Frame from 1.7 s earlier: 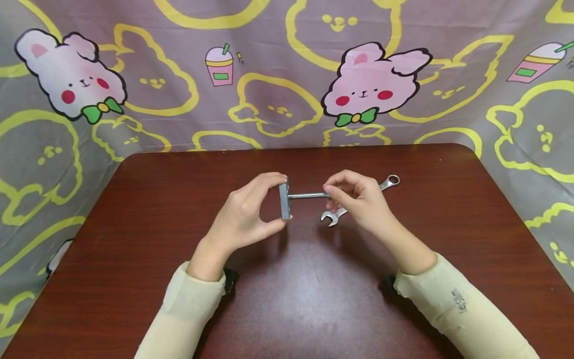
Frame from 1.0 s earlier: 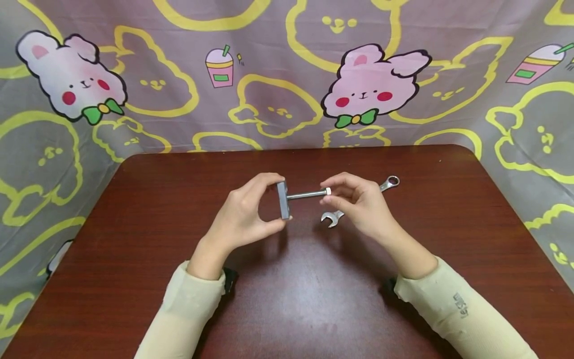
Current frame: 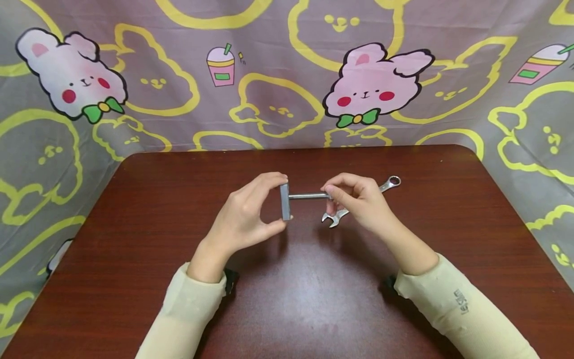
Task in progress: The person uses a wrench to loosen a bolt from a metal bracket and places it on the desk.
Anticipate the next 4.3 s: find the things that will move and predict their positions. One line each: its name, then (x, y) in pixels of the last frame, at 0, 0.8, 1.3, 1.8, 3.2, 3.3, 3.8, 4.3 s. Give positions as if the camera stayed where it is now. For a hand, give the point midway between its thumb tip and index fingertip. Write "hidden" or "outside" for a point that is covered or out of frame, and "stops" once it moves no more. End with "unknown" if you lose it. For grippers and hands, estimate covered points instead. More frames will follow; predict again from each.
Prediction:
gray metal bracket block with holes: (285, 201) (281, 197) (283, 198) (285, 197) (302, 177) (302, 177) (303, 180) (302, 182)
silver hex bolt: (311, 196) (315, 195) (317, 201) (318, 200) (328, 179) (329, 179) (330, 180) (331, 184)
left hand: (284, 200) (282, 198) (283, 199) (285, 198) (303, 180) stops
right hand: (325, 192) (327, 193) (328, 198) (328, 196) (334, 172) (335, 172) (337, 174) (338, 178)

